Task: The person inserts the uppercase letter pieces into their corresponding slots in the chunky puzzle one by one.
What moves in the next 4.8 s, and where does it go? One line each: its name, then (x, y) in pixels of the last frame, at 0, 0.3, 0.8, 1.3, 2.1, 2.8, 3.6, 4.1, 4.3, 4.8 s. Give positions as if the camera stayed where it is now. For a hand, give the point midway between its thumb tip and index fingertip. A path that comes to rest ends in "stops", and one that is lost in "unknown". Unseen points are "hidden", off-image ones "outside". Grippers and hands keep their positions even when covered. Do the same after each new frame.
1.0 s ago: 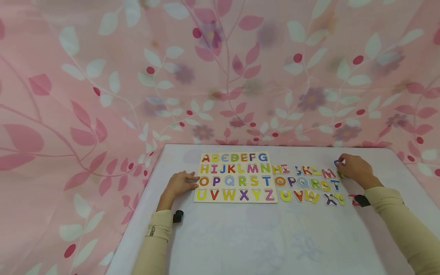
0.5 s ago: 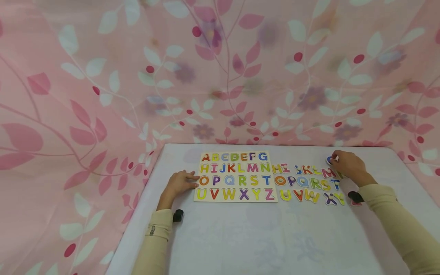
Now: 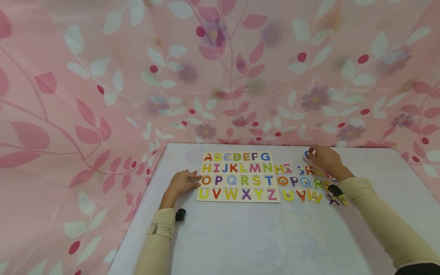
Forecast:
blue letter G piece: (309, 154) (293, 153) (265, 154) stops
green letter H piece: (279, 169) (279, 169) (279, 169) (279, 169) (279, 169) (278, 169) (248, 165) (216, 164) (207, 164) (206, 167)
right hand: (308, 156) (292, 154) (266, 154) (262, 156) (271, 159) (278, 169) (247, 165) (212, 168) (206, 167) (203, 168)

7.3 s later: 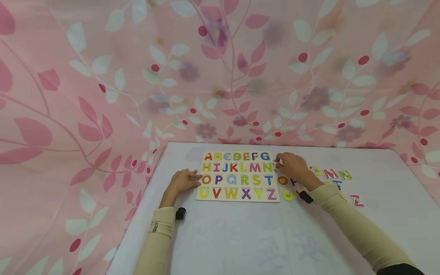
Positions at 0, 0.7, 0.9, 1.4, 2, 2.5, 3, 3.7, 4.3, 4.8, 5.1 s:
pink letter I piece: (278, 164) (230, 164) (221, 165) (216, 167) stops
blue letter J piece: (300, 170) (300, 170) (300, 170) (300, 170) (300, 170) (300, 170) (301, 170) (301, 169) (297, 168) (260, 165) (240, 164)
right hand: (275, 165) (228, 166) (220, 166) (213, 168) (220, 166) (244, 169) (271, 171) (297, 171) (295, 170) (258, 166) (237, 165)

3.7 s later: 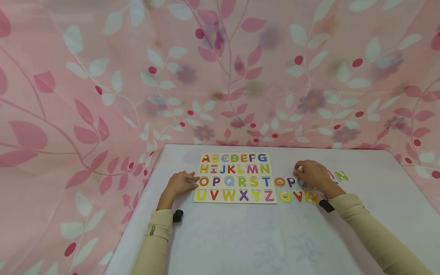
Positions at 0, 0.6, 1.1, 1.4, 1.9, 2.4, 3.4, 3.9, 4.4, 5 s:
blue letter J piece: (298, 170) (294, 169) (257, 167) (238, 166) (223, 168) stops
right hand: (294, 173) (292, 171) (255, 168) (235, 167) (220, 170) (221, 170) (221, 169) (229, 166) (259, 168) (293, 170)

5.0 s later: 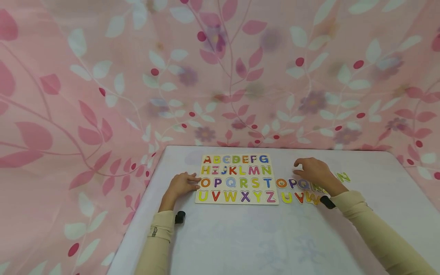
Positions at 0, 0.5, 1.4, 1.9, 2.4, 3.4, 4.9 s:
red letter K piece: (308, 173) (308, 172) (270, 167) (239, 166) (231, 169) stops
right hand: (294, 171) (306, 174) (268, 169) (237, 169) (229, 171) (258, 168) (316, 175)

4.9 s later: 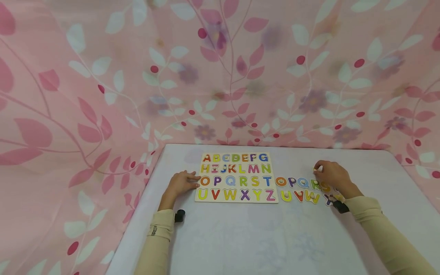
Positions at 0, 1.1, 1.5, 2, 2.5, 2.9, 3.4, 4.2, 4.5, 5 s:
yellow letter L piece: (317, 171) (256, 165) (242, 166) stops
right hand: (315, 174) (253, 168) (240, 169) (237, 170) (238, 170) (237, 171) (242, 168) (287, 171) (304, 171) (323, 172)

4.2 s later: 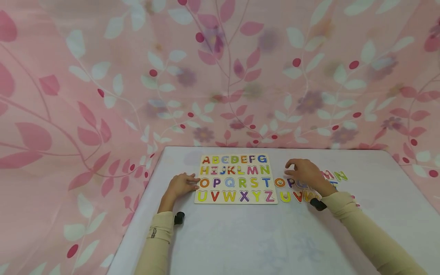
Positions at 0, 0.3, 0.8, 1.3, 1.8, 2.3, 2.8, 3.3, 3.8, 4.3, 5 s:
pink letter M piece: (327, 175) (327, 175) (327, 175) (326, 175) (302, 169) (269, 168) (251, 169) stops
right hand: (285, 171) (302, 172) (322, 172) (326, 177) (302, 170) (268, 167) (250, 170) (251, 171) (263, 168) (294, 168) (335, 173)

